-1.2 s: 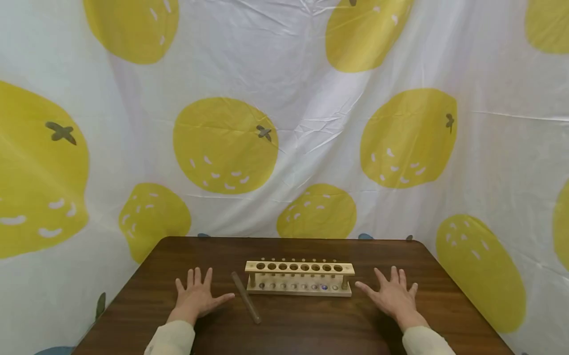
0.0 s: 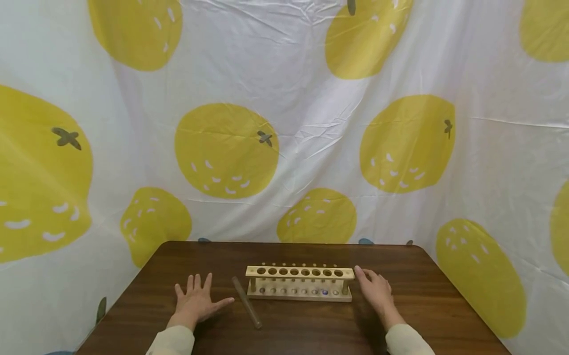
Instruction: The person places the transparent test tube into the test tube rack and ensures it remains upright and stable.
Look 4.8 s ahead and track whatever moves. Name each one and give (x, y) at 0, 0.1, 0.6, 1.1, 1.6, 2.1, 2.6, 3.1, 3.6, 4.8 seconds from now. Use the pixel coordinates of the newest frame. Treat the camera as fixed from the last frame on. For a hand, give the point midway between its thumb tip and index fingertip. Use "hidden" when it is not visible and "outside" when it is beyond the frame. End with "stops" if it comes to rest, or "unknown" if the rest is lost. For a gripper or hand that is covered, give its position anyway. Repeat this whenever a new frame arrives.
transparent test tube: (247, 303) (247, 303) (247, 303) (247, 303) (247, 303) (247, 303) (247, 303) (247, 303) (247, 303) (227, 304)

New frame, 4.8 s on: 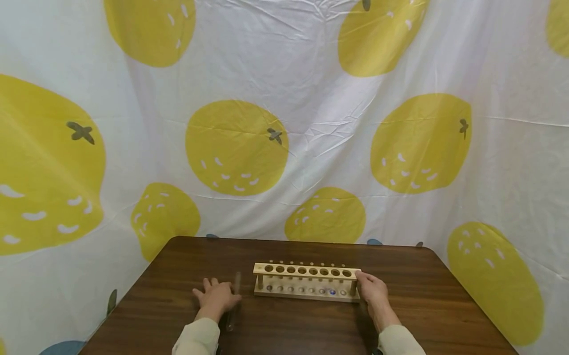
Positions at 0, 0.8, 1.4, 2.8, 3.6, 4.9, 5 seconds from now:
transparent test tube: (234, 301) (228, 293) (225, 293) (231, 263) (248, 236) (268, 250) (268, 252)
left hand: (243, 286) (237, 288) (235, 287) (241, 252) (256, 230) (274, 241) (273, 243)

